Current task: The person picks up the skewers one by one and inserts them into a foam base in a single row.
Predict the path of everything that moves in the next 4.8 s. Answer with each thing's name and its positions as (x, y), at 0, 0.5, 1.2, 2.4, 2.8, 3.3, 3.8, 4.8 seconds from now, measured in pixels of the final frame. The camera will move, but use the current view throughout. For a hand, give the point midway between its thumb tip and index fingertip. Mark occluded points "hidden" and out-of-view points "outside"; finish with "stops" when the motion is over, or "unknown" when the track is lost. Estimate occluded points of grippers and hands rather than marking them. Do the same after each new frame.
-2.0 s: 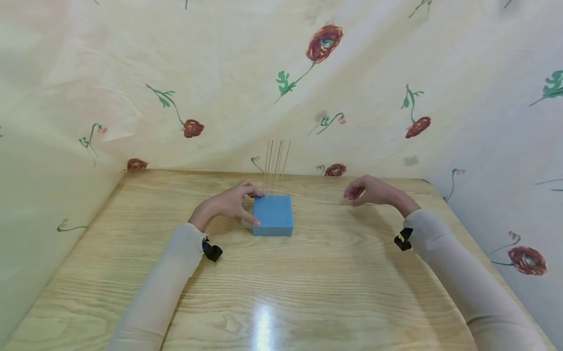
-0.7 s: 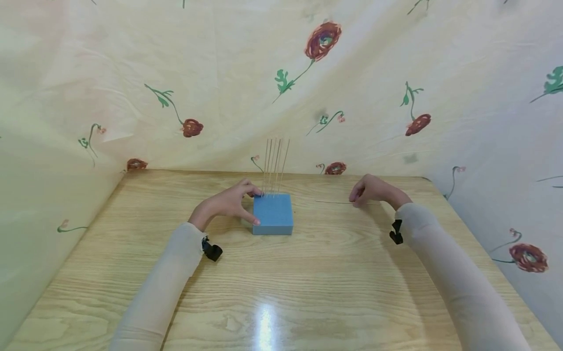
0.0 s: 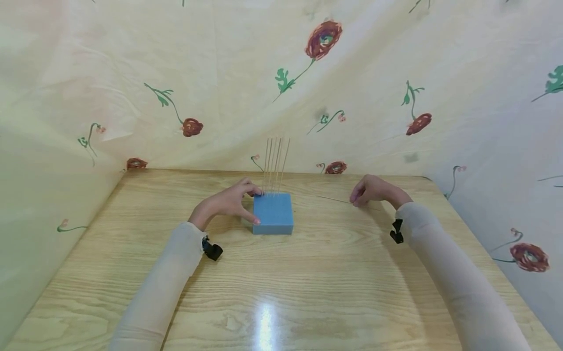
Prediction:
thin wooden skewer: (344, 201) (343, 201) (337, 199) (301, 178) (293, 176) (294, 174) (293, 168) (290, 162)
right hand: (362, 203) (361, 207) (354, 203) (311, 181) (304, 180) (302, 176) (302, 173) (297, 173)

